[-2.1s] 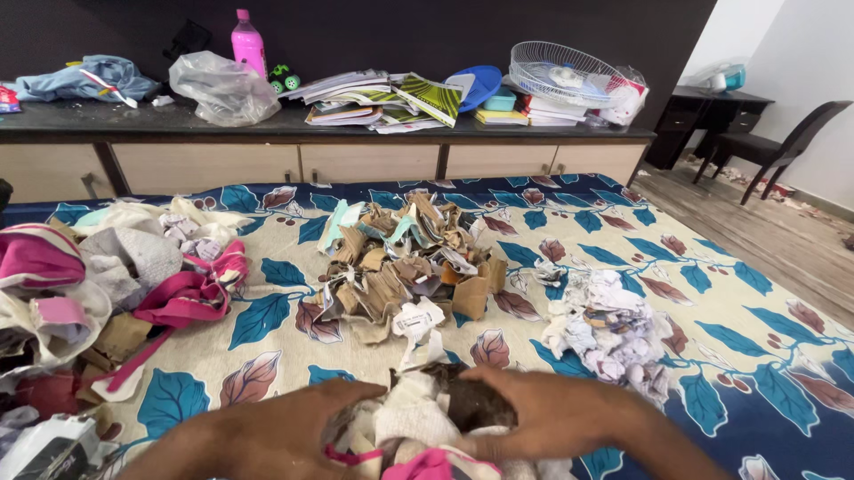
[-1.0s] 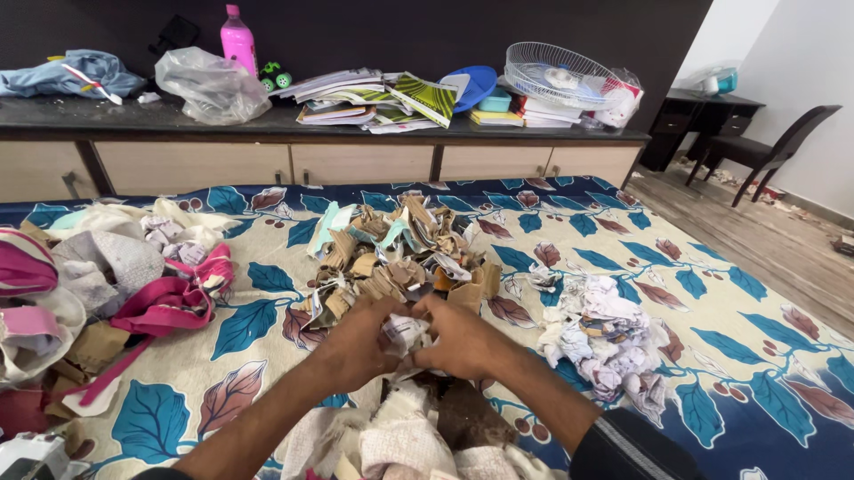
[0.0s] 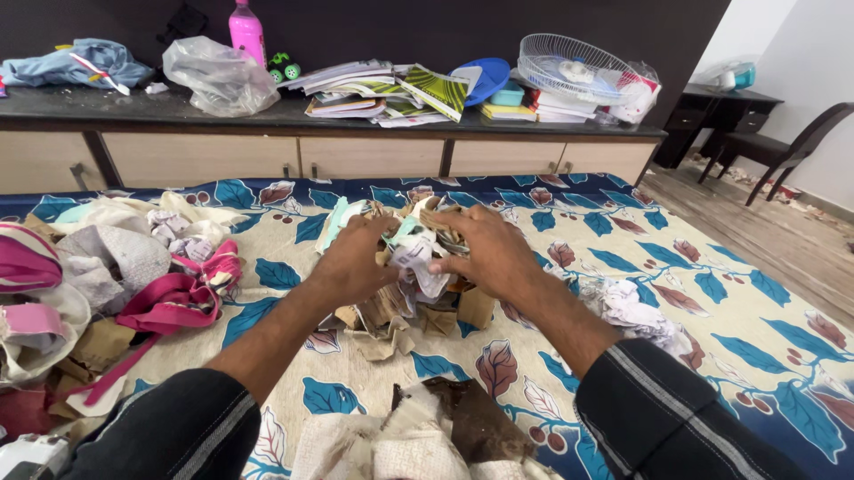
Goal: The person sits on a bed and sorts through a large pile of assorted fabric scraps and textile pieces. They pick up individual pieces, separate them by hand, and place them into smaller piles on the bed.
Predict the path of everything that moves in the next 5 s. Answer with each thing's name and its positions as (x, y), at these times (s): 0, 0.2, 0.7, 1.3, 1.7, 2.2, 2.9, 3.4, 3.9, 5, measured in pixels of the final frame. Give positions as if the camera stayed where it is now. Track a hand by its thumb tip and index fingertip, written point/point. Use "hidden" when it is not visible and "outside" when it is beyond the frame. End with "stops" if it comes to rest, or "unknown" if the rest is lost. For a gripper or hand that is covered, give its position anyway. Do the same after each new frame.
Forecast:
bundle of white, pink and brown fabric scraps: (416, 448) (416, 448) (416, 448) (416, 448) (416, 448) (416, 448) (416, 448) (416, 448) (416, 448) outside
white torn paper scraps: (420, 260) (418, 264) (429, 281) (429, 281) (429, 281) (422, 352) (410, 319) (404, 339) stops
pile of torn cardboard scraps: (404, 293) (404, 293) (412, 277) (414, 267) (407, 262) (412, 265) (411, 259) (407, 266) (410, 275) (410, 275)
left hand: (400, 279)/(392, 220) (399, 284)/(392, 223) (401, 352)/(379, 244) (402, 344)/(364, 251) (393, 330)/(357, 247) (409, 365)/(382, 266) (410, 349)/(369, 253) (378, 372)/(350, 258) (376, 409)/(362, 376) outside
right hand: (431, 276)/(432, 218) (430, 283)/(440, 215) (512, 292)/(520, 262) (497, 306)/(498, 293) (465, 304)/(471, 297) (481, 357)/(496, 283) (431, 347)/(478, 257) (468, 362)/(494, 268) (481, 415)/(485, 391) outside

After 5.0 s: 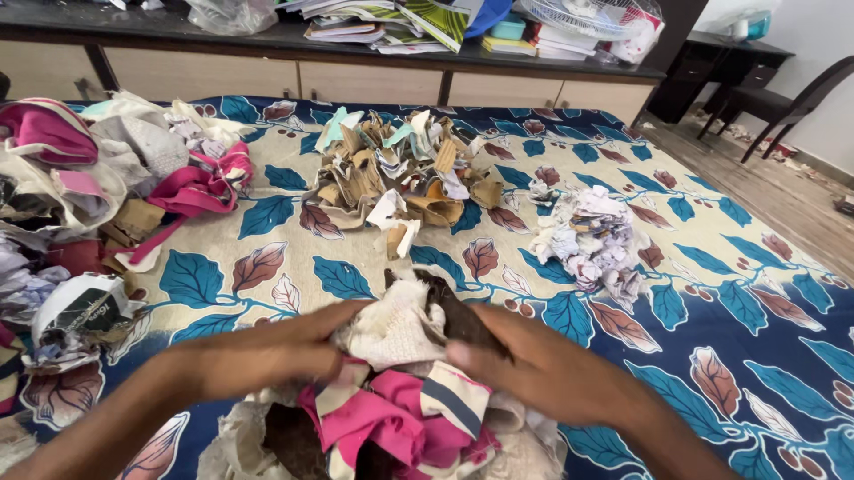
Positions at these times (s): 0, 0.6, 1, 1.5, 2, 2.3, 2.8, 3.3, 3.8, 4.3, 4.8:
bundle of white, pink and brown fabric scraps: (400, 387) (405, 391) (454, 384) (519, 368) (519, 367) (528, 360) (514, 355) (529, 348) (169, 399) stops
left hand: (349, 382)/(373, 308) (350, 446)/(378, 344) (400, 424)/(431, 356) (490, 418)/(503, 310) (430, 434)/(454, 285) (471, 335)/(456, 264) (482, 304)/(459, 287) (452, 278)/(437, 278) (410, 288)/(416, 286) (344, 295)/(359, 284) (71, 297)/(69, 264)
right hand: (459, 368)/(450, 339) (460, 427)/(443, 344) (479, 437)/(465, 352) (548, 434)/(526, 335) (573, 465)/(569, 303) (584, 352)/(574, 288) (530, 325)/(526, 341) (530, 292)/(527, 297) (490, 250)/(477, 255) (416, 240)/(424, 258) (112, 260)/(136, 259)

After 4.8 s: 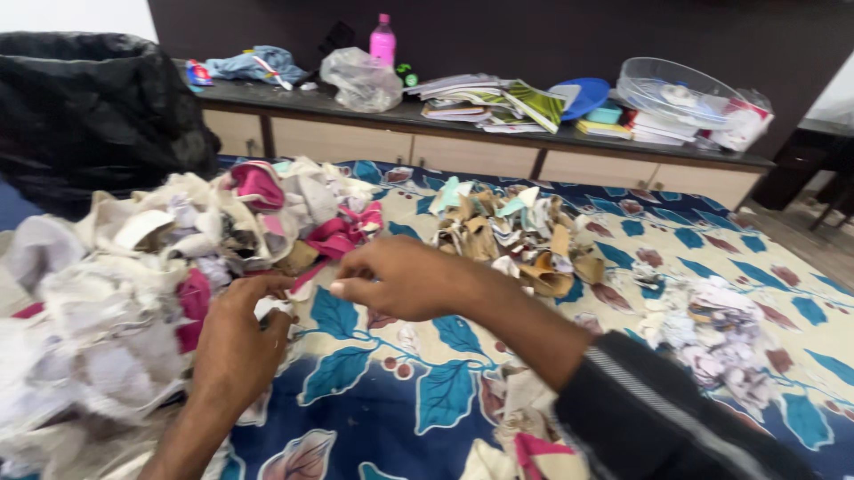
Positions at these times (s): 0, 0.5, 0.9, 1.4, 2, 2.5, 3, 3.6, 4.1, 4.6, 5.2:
black and white printed carton scrap: (274, 313) (266, 319) (264, 309) (275, 303) (309, 308) (309, 311) (298, 309) (399, 250) (484, 222) (489, 209) (495, 216)
left hand: (285, 312)/(287, 286) (271, 337)/(256, 300) (253, 318)/(246, 295) (258, 313)/(262, 294) (266, 346)/(261, 320) (271, 316)/(269, 295) (286, 323)/(286, 307) (406, 258)/(394, 243) (487, 230)/(467, 219) (497, 215)/(488, 196) (460, 221)/(455, 215)
right hand: (341, 289)/(342, 290) (266, 319)/(272, 299) (267, 335)/(280, 285) (295, 311)/(301, 290) (330, 303)/(337, 290) (330, 304)/(328, 291) (320, 304)/(323, 300) (436, 255)/(432, 247) (495, 239)/(504, 229) (493, 250)/(489, 236) (476, 250)/(461, 242)

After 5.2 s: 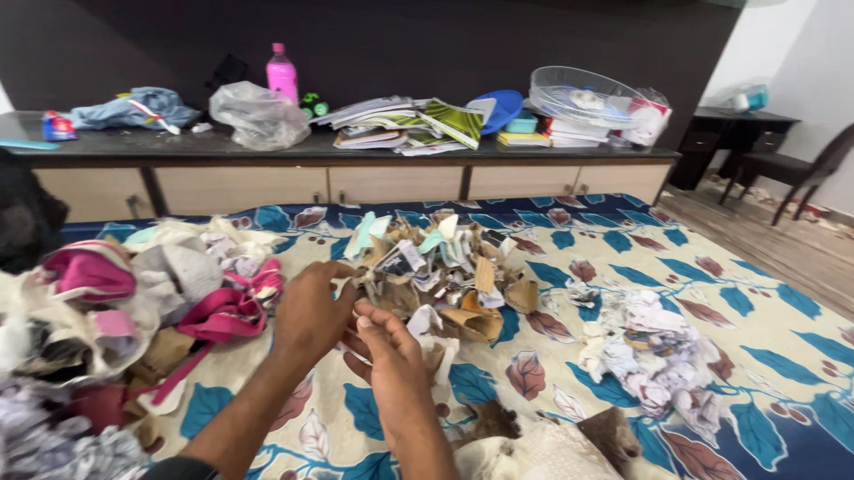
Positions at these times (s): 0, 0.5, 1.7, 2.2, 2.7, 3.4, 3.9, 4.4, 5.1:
dark red cardboard piece: (96, 405) (96, 405) (96, 405) (96, 405) (96, 405) (103, 406) (97, 406) (129, 402) (155, 404)
small tan cardboard scrap: hidden hidden (92, 459) (92, 459) (114, 454) (116, 446) (134, 416) hidden hidden
left hand: (353, 282)/(349, 274) (158, 406)/(157, 394) outside (129, 479)/(121, 453) (47, 474)/(60, 439) (135, 454)/(128, 416) (85, 445)/(74, 408) (108, 429)/(100, 408) (125, 430)/(120, 395)
right hand: (367, 320)/(354, 309) (223, 385)/(208, 384) outside/(157, 462) (171, 457)/(159, 433) (123, 459)/(145, 419) (154, 413)/(165, 410) (163, 401)/(174, 378) (147, 387)/(165, 383) (140, 400)/(146, 390)

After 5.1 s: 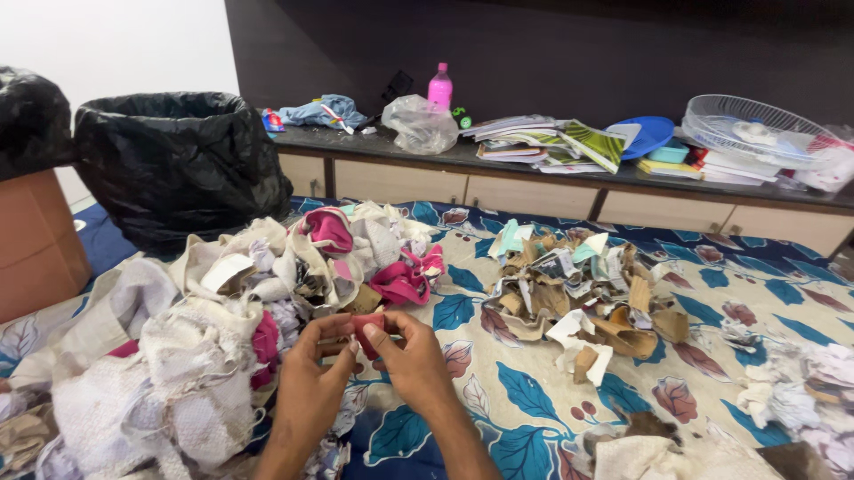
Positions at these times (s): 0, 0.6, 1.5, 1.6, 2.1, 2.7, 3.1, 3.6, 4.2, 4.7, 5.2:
dark red cardboard piece: (368, 333) (437, 284) (583, 268) (585, 267) (598, 276) stops
left hand: (354, 346)/(349, 320) (378, 356)/(374, 323) (367, 345)/(363, 333) (387, 336)/(384, 324) (538, 285)/(534, 269) (537, 294)/(537, 285) (410, 332)/(406, 309) (358, 342)/(353, 319) (355, 344)/(352, 323) (353, 345)/(353, 323) (350, 339)/(351, 333)
right hand: (369, 325)/(365, 321) (441, 279)/(448, 276) (582, 264)/(590, 255) (586, 266)/(595, 256) (604, 276)/(615, 264) (590, 249)/(607, 242) (458, 267)/(468, 257) (374, 311)/(383, 301) (367, 305)/(367, 282) (357, 308)/(372, 267) (359, 309)/(370, 274)

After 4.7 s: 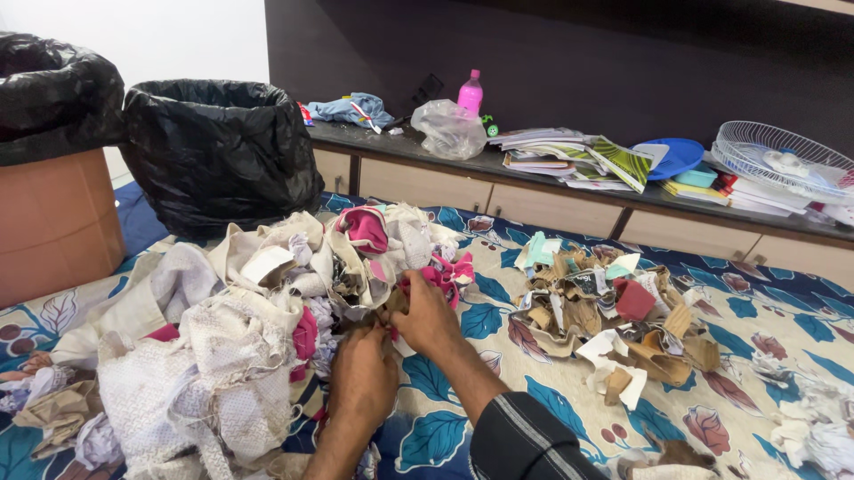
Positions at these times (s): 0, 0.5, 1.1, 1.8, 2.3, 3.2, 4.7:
brown cardboard piece: (394, 305) (395, 307) (404, 320) (398, 327) (403, 335) (400, 327) (444, 335)
left hand: (385, 353)/(385, 330) (382, 346)/(383, 341) (389, 344)/(381, 326) (406, 340)/(392, 321) (416, 340)/(407, 322) (410, 332)/(399, 328) (451, 347)/(449, 332)
right hand: (390, 315)/(406, 274) (392, 316)/(404, 281) (436, 309)/(428, 306) (422, 325)/(419, 321) (418, 323)/(420, 303) (404, 333)/(405, 320) (468, 345)/(470, 325)

